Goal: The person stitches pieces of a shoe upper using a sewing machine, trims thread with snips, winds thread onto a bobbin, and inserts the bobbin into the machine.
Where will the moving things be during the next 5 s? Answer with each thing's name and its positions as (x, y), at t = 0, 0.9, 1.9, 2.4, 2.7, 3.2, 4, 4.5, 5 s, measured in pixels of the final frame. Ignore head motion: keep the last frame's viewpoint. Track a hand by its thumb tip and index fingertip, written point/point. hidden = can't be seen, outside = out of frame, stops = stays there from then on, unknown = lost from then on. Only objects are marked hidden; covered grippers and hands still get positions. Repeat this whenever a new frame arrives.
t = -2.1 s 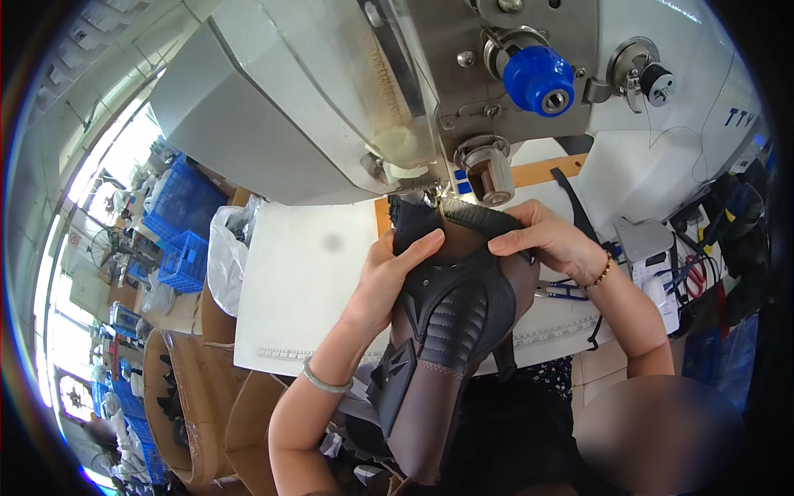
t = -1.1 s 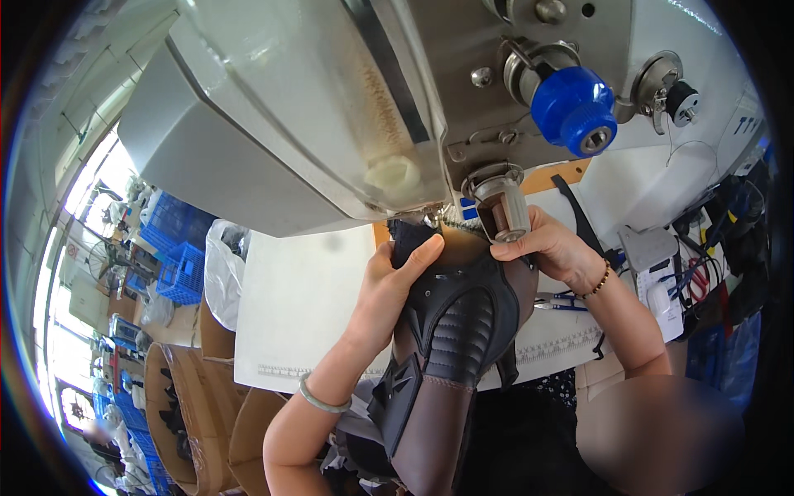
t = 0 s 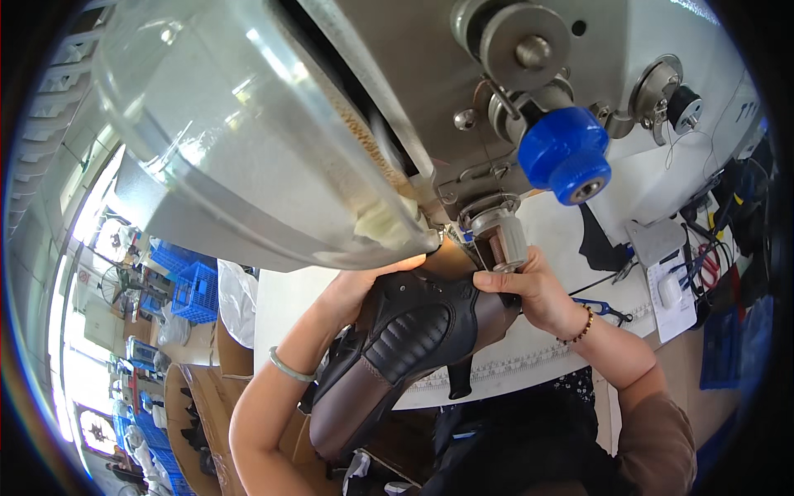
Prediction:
brown and black shoe upper: (407, 345) (370, 313) (389, 317) (389, 329) (390, 324) (385, 312) stops
left hand: (417, 255)/(421, 242) (249, 212)/(254, 200) (422, 305)/(422, 274) (450, 308)/(441, 278) (445, 307)/(437, 275) (425, 297)/(424, 268) (425, 286)/(425, 266) (417, 283)/(419, 267) (414, 287)/(413, 266)
right hand: (477, 279)/(474, 277) (458, 291)/(450, 273) (456, 303)/(443, 290) (470, 292)/(460, 282) (468, 296)/(455, 280) (457, 294)/(445, 278) (461, 308)/(446, 291) (456, 309)/(448, 301) (475, 279)/(454, 266)

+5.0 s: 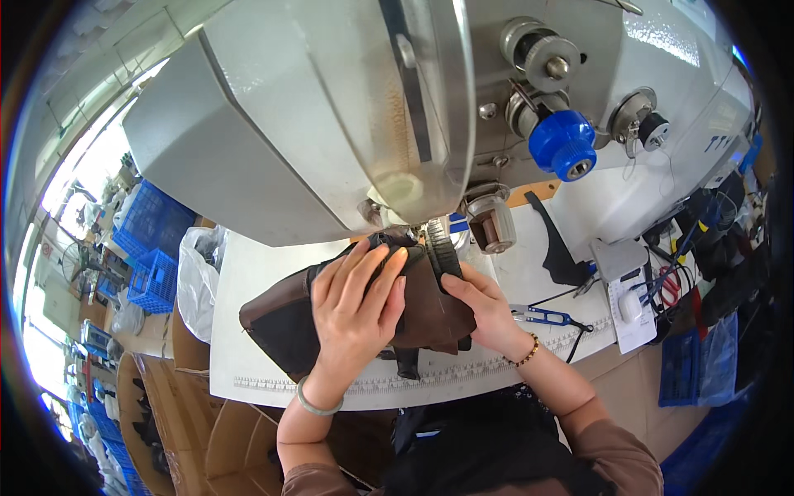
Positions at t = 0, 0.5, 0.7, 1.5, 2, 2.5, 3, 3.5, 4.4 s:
brown and black shoe upper: (360, 300) (375, 297) (374, 295) (378, 298) (368, 304) (368, 304) (361, 311) stops
left hand: (391, 280)/(394, 259) (318, 295)/(304, 265) (331, 301)/(316, 272) (337, 310)/(329, 284) (398, 308)/(401, 276) (413, 293)/(413, 260) (409, 280)/(413, 255) (406, 281)/(413, 253) (467, 322)/(447, 274)
right hand: (450, 277)/(429, 264) (438, 284)/(425, 285) (440, 286)/(422, 277) (439, 264)/(438, 288) (471, 268)/(443, 269) (444, 301)/(425, 273) (446, 288)/(432, 276) (449, 287)/(433, 271) (452, 285)/(437, 267)

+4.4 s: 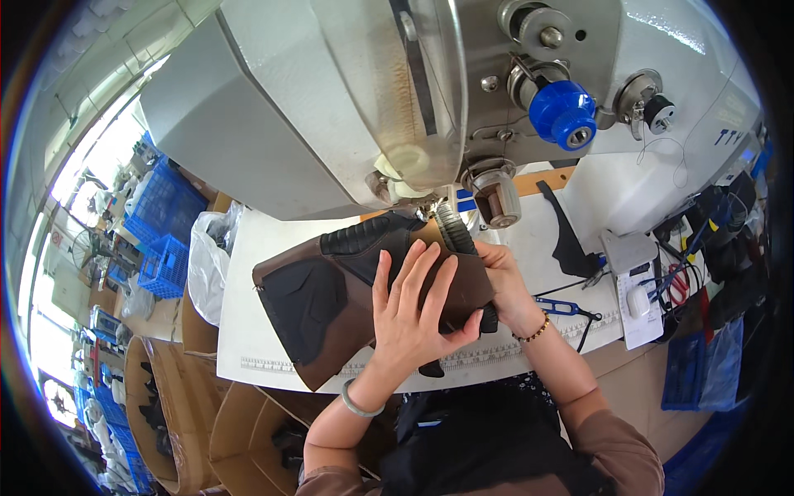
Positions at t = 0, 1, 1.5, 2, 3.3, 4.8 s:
brown and black shoe upper: (366, 288) (364, 289) (360, 284) (354, 278) (351, 258) (359, 244)
left hand: (472, 308)/(452, 258) (468, 307)/(441, 267) (464, 300)/(436, 256) (454, 290)/(432, 245) (421, 284)/(436, 246) (419, 280)/(427, 237)
right hand: (458, 270)/(443, 251) (459, 274)/(452, 283) (456, 264)/(444, 267) (452, 260)/(443, 265) (445, 275)/(431, 290) (477, 212)/(488, 213)

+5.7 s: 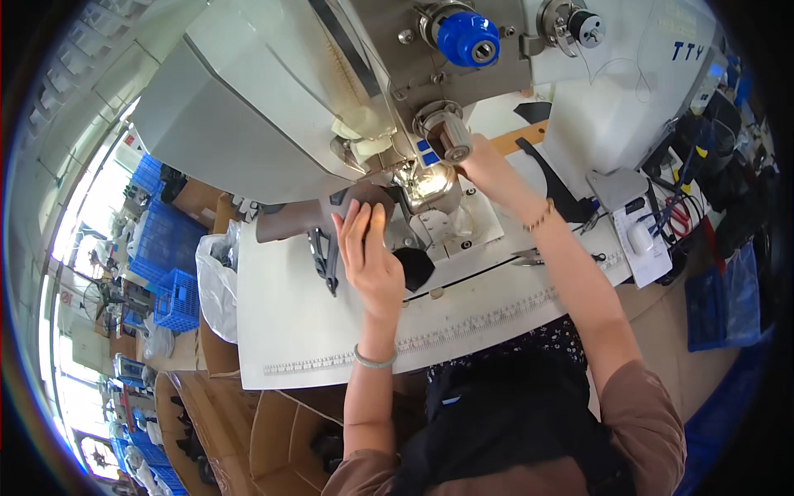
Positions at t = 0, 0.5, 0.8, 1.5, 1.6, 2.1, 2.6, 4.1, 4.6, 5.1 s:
brown and black shoe upper: (347, 223) (337, 235) (337, 246) (344, 249) (344, 245) (333, 245) (287, 264) (294, 270) stops
blue thread snips: (536, 258) (540, 258) (519, 253) (391, 234) (392, 230) (491, 192) (508, 186) (524, 203) (503, 192) (487, 175)
left hand: (376, 243)/(383, 211) (363, 270)/(360, 253) (374, 209)/(369, 193) (385, 206)/(377, 204) (386, 206)/(379, 203) (365, 226)/(358, 195) (282, 294)/(257, 256) (423, 333)/(433, 331) (430, 328)/(440, 326) (430, 326)/(440, 324)
right hand: (450, 152)/(424, 142) (551, 265)/(548, 250) (529, 268)/(524, 252) (397, 244)/(414, 234) (397, 241)/(417, 238) (450, 219)/(470, 175) (465, 195)/(479, 173) (526, 191)/(528, 201) (462, 187)/(463, 203) (466, 184)/(463, 172)

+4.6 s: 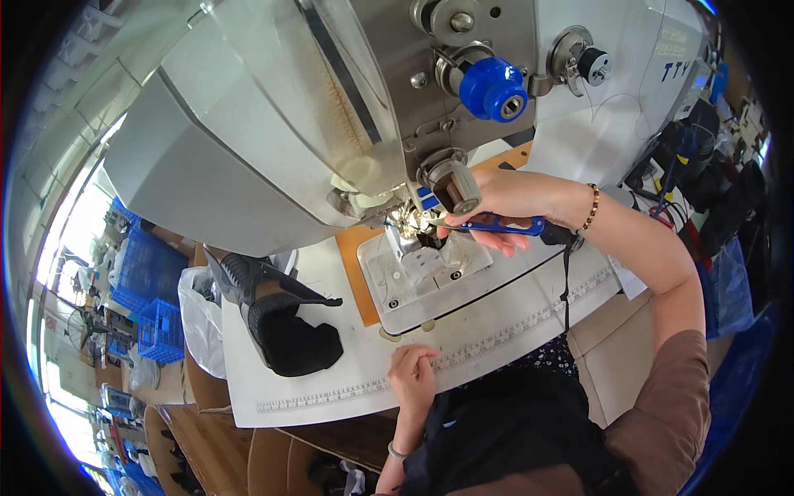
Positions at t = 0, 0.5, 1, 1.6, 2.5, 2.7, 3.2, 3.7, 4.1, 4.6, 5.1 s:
blue thread snips: (496, 226) (482, 209) (444, 216) hidden hidden hidden (478, 345) (513, 299) (487, 317) (673, 256) (659, 150)
bobbin full of black thread: (594, 66) (594, 66) (594, 66) (594, 66) (594, 66) (594, 66) (594, 66) (594, 66) (594, 66) (626, 224) (589, 415)
empty metal bobbin: hidden hidden hidden hidden hidden hidden hidden (487, 309) (542, 284) (655, 214) (628, 112)
left hand: (422, 357)/(432, 354) (422, 355)/(432, 352) (415, 358)/(426, 355) (411, 355)/(422, 352) (407, 355)/(419, 352) (410, 356)/(424, 352) (406, 356)/(417, 355) (410, 352)/(422, 350) (462, 307)/(496, 284) (567, 97)/(581, 57) (609, 431)/(631, 405)
right hand: (452, 220)/(452, 235) (455, 216)/(450, 203) (439, 233)/(438, 218) (436, 219)/(432, 205) (420, 225)/(421, 208) (429, 220)/(431, 209) (486, 324)/(488, 315) (511, 311)/(515, 298) (491, 322)/(494, 302) (632, 221)/(660, 197) (635, 122)/(619, 97)

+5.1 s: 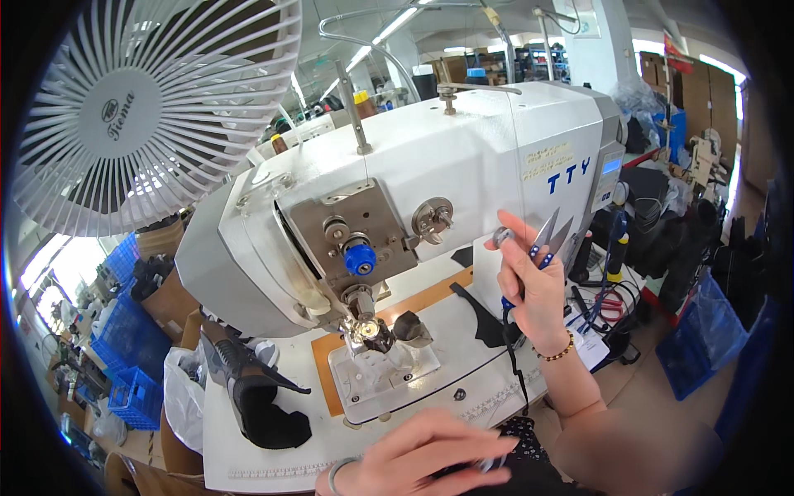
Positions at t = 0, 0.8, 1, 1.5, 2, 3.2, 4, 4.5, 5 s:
blue thread snips: (540, 254) (503, 226) (494, 227) (496, 385) (465, 224) hidden hidden hidden hidden
bobbin full of black thread: (489, 464) (362, 468) (366, 448) (406, 361) (423, 337) (408, 329) hidden hidden hidden
empty metal bobbin: (501, 236) (440, 222) (446, 223) (437, 220) (437, 220) (437, 220) (437, 220) hidden hidden
left hand: (494, 469)/(493, 442) (392, 491)/(366, 453) (394, 465)/(373, 430) (420, 373)/(411, 348) (415, 338)/(424, 323) (398, 335)/(405, 316) (424, 326)/(431, 312) stops
right hand: (512, 241)/(503, 223) (457, 236)/(448, 219) (454, 238)/(454, 204) (470, 363)/(450, 328) (463, 223)/(451, 212) (434, 272)/(437, 258) (477, 225)/(480, 223) unknown

